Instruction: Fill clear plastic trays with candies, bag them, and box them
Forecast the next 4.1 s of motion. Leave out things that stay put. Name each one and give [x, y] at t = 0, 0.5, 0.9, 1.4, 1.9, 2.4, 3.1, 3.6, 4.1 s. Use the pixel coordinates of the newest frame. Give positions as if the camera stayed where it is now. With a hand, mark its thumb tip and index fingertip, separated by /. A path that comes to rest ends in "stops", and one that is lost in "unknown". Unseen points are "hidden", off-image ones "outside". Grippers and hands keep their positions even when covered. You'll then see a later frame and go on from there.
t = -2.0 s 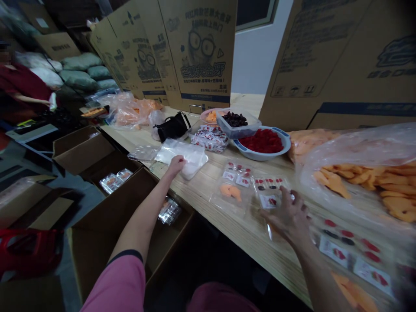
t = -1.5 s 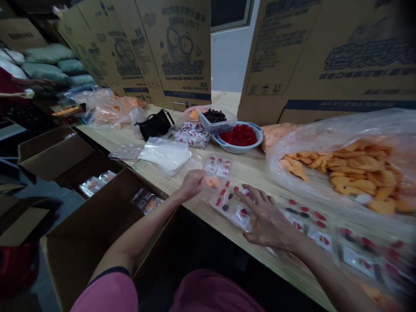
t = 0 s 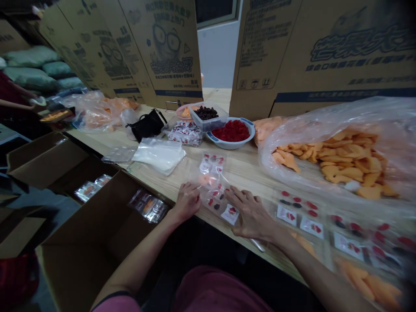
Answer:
clear tray of candies: [233, 212] [226, 206] [216, 193] [217, 193] [210, 182] [211, 178] stops
clear plastic bag: [208, 184] [208, 182] [207, 179] [209, 179] [209, 176] [210, 175] stops
left hand: [198, 196]/[200, 199] [206, 197]/[210, 202] [207, 199]/[214, 199] [206, 197]/[214, 196] [207, 192]/[201, 184] [199, 185]/[199, 182] [213, 184]/[213, 185] [214, 180]/[213, 182] [218, 190]/[221, 185]
right hand: [236, 226]/[224, 192] [226, 218]/[223, 186] [211, 201]/[216, 175] [230, 225]/[223, 187] [219, 206]/[221, 184] [215, 202]/[221, 184] [217, 201]/[220, 185] [217, 199]/[220, 184] [216, 192]/[222, 175]

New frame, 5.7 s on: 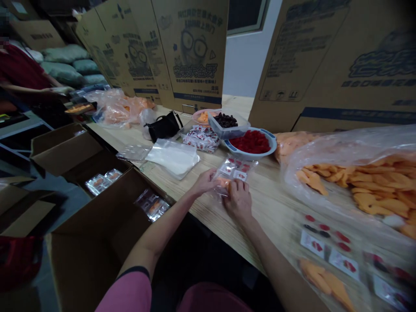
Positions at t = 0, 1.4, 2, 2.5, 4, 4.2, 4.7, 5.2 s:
clear tray of candies: [328, 256] [305, 248] [299, 245] hidden outside outside outside [308, 297]
clear plastic bag: hidden [178, 156] [178, 156] [176, 157] [273, 213] [289, 229] [281, 228] [286, 242]
left hand: [218, 181]/[218, 172] [187, 167]/[187, 169] [185, 175]/[184, 172] [178, 172]/[178, 177] [273, 248]/[279, 254] [279, 254]/[287, 256] [287, 270]/[295, 277] [259, 245]/[258, 255]
right hand: [226, 194]/[227, 186] [280, 243]/[298, 224] [287, 257]/[301, 228] unknown

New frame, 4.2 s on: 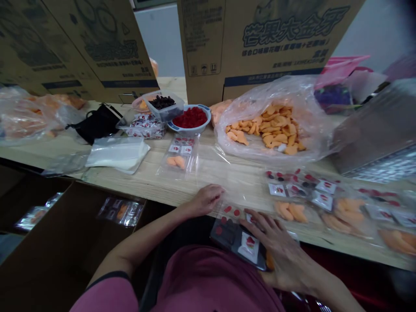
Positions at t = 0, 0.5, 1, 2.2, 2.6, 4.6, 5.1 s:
clear tray of candies: [249, 240] [241, 229] [240, 216] [231, 196] [219, 185] [181, 148] [181, 148]
clear tray of candies: [326, 197] [326, 197] [326, 197] [326, 197] [326, 197] [328, 194] [313, 203]
clear plastic bag: [224, 178] [219, 179] [224, 188] [227, 186] [218, 181] [180, 151] [180, 151]
left hand: [220, 198]/[225, 197] [224, 206]/[230, 208] [207, 199]/[207, 206] [233, 216]/[242, 215] [228, 224]/[232, 223] unknown
right hand: [256, 265]/[239, 221] [248, 247]/[234, 205] [241, 232]/[237, 198] [238, 221]/[246, 201] [234, 210]/[233, 202] [307, 192]/[312, 173] unknown

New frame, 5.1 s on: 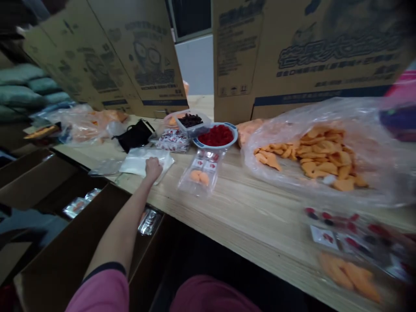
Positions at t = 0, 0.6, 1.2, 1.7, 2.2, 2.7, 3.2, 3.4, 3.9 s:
clear tray of candies: [385, 271] [352, 280] [300, 296] [286, 282] [271, 258] [270, 253] [266, 241] [260, 235] [247, 219]
clear plastic bag: [150, 161] [222, 190] [245, 214] [256, 231] [252, 219] [251, 210] [254, 218] [251, 213] [245, 208]
left hand: [158, 165]/[159, 165] [230, 212]/[237, 212] [245, 241]/[255, 244] [238, 243]/[244, 249] [235, 236]/[244, 241] [242, 244]/[249, 250] [255, 229]/[257, 225] [262, 242]/[270, 235] [248, 248]/[255, 251]

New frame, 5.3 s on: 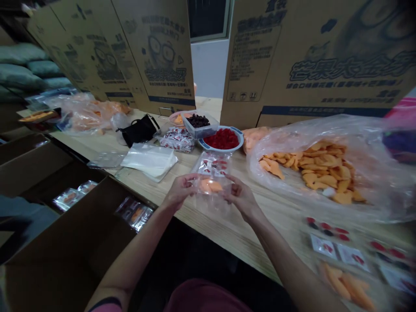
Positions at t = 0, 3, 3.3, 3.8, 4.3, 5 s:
clear tray of candies: [212, 176] [208, 167] stops
clear tray of candies: [338, 256] hidden [339, 265] [312, 300] [300, 283] [292, 261]
clear plastic bag: [212, 179] [207, 170] stops
clear plastic bag: hidden [166, 159] [230, 190] [251, 206] [260, 220] [263, 217]
left hand: [201, 190]/[203, 177] [175, 162]/[177, 166] [249, 224]/[252, 228] [257, 237]/[264, 239] [251, 242]/[261, 243] [247, 238]/[257, 242]

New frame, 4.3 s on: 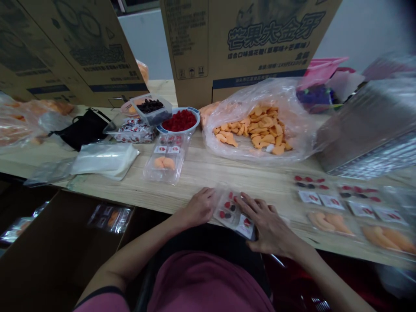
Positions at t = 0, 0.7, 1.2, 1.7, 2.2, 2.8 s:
clear tray of candies: [247, 223] [239, 211] [241, 212] [228, 204] [226, 199] [213, 184]
clear plastic bag: [218, 186] [218, 184] [221, 183] [215, 180] [214, 182] [211, 181]
left hand: [212, 206]/[220, 204] [209, 204]/[217, 204] [208, 199]/[213, 204] [215, 203]/[220, 207] [233, 202]/[237, 199] [225, 217]/[227, 222]
right hand: [251, 236]/[235, 197] [240, 220]/[238, 186] [246, 223]/[239, 188] [228, 213]/[228, 183] [227, 213]/[234, 184] [223, 206]/[221, 187]

